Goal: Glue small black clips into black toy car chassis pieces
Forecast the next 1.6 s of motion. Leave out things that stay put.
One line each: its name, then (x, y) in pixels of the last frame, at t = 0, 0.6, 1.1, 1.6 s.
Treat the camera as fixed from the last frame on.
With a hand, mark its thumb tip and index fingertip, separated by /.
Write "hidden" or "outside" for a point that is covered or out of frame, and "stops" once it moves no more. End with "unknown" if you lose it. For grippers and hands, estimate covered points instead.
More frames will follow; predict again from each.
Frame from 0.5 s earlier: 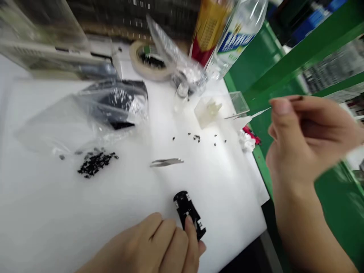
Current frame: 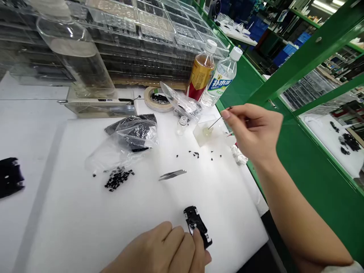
thin metal needle applicator: (220, 118) (228, 191) (217, 192) (218, 193)
right hand: (224, 112)/(224, 117) (237, 187)/(239, 190) (218, 191)/(217, 190) (221, 191)/(221, 190)

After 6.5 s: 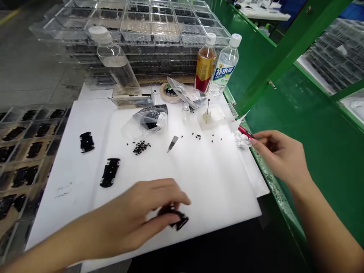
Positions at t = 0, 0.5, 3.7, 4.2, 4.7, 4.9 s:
white glue bottle with long nozzle: (236, 124) (266, 124) (214, 153) (228, 134) (238, 121) (233, 119)
right hand: (249, 140)/(251, 137) (260, 123)/(252, 119) (202, 166)/(206, 158) unknown

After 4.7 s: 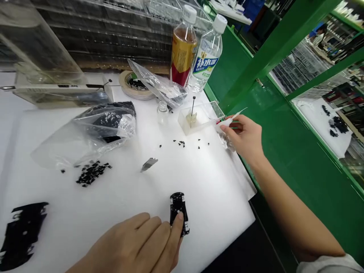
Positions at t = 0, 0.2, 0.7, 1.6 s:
black toy car chassis: (179, 212) (182, 214) (184, 224) (189, 215)
white glue bottle with long nozzle: (226, 124) (221, 122) (216, 129) (216, 129)
metal tweezers: (149, 165) (149, 165) (157, 175) (118, 179)
left hand: (169, 238)/(185, 224) (176, 241)/(189, 224) (178, 248)/(177, 242) (183, 251)/(190, 236)
right hand: (221, 124)/(224, 121) (220, 130)/(226, 121) (122, 185)/(113, 190) (103, 188)/(83, 185)

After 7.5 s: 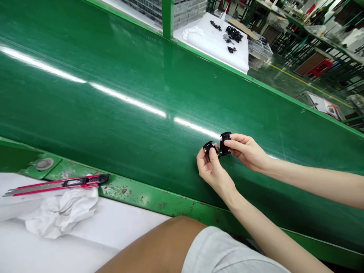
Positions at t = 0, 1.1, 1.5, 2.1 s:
left hand: (223, 150)/(212, 144) (234, 153)/(221, 144) (245, 154)/(234, 143) unknown

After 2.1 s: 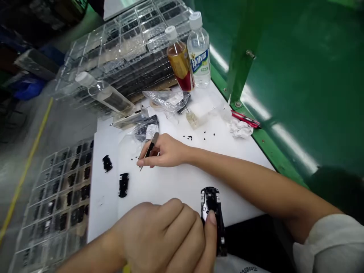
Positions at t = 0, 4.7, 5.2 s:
black toy car chassis: (213, 220) hidden (205, 203)
metal tweezers: (150, 150) (147, 151) (151, 137)
right hand: (134, 167)/(140, 163) (139, 169)/(142, 165) (132, 151)/(140, 147)

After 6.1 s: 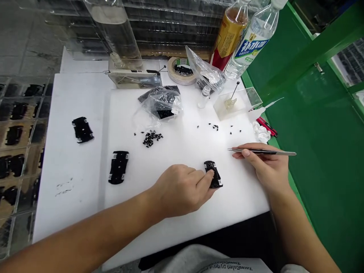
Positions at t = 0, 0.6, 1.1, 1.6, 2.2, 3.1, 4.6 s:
black toy car chassis: (213, 174) (209, 183) (211, 180) (212, 180) (213, 182) (208, 181) (210, 180)
metal tweezers: (263, 152) (186, 136) (169, 141) (169, 143) (168, 148) (169, 146) (233, 164)
left hand: (214, 184)/(211, 174) (207, 197)/(202, 193) (215, 200)/(210, 196) (224, 207)/(212, 198) (226, 204)/(210, 196) (219, 200)/(203, 197) (206, 198)/(205, 193)
right hand: (240, 151)/(238, 147) (167, 148)/(161, 144) (155, 148)/(141, 145) (157, 149)/(142, 144) (153, 150)/(147, 148) (153, 147)/(144, 143) (216, 162)/(211, 155)

